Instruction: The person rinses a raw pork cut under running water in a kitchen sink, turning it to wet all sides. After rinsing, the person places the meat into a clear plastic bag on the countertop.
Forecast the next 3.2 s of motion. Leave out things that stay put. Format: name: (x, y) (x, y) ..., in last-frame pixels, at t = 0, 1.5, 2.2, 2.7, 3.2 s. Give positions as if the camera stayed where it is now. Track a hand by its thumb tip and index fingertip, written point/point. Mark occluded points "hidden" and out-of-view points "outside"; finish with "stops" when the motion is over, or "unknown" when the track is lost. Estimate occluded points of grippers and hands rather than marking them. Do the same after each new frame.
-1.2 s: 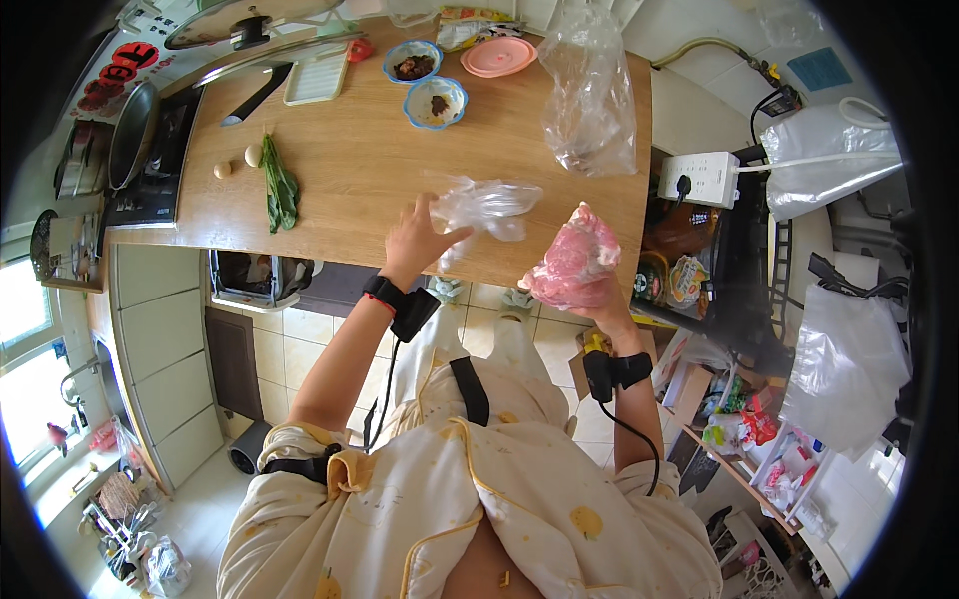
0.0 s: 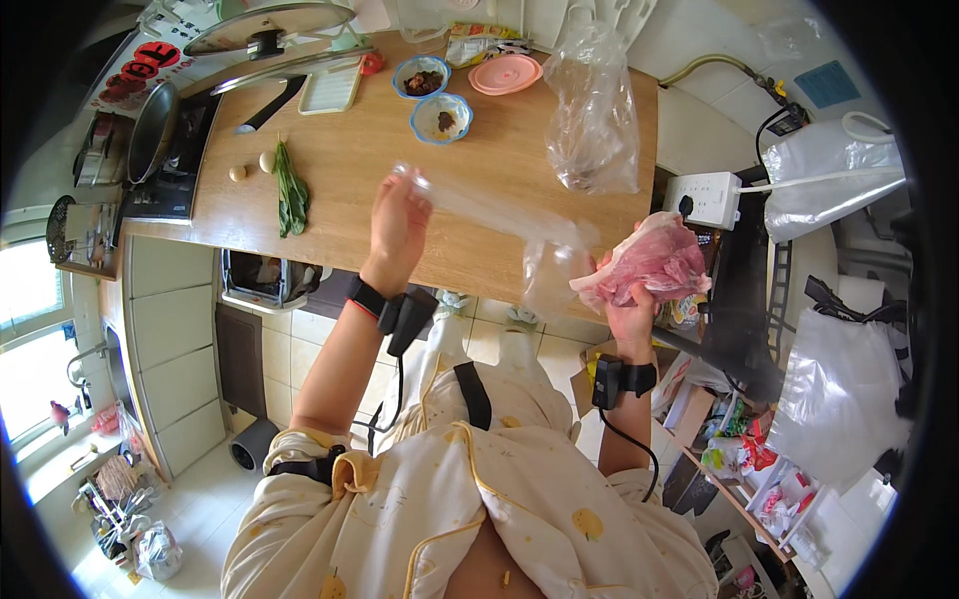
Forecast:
raw pork cut: (646, 265) (459, 326) (387, 225) (437, 235) (381, 255)
small clear plastic bag: (517, 232) (280, 297) (354, 259) (395, 227) (428, 255)
left hand: (411, 173)/(400, 178) (261, 363)/(274, 318) (349, 344)/(354, 326) (280, 217)/(318, 197) (239, 256)/(329, 192)
right hand: (633, 284)/(628, 235) (404, 369)/(369, 306) (413, 240)/(413, 194) (511, 250)/(514, 231) (669, 239)/(674, 237)

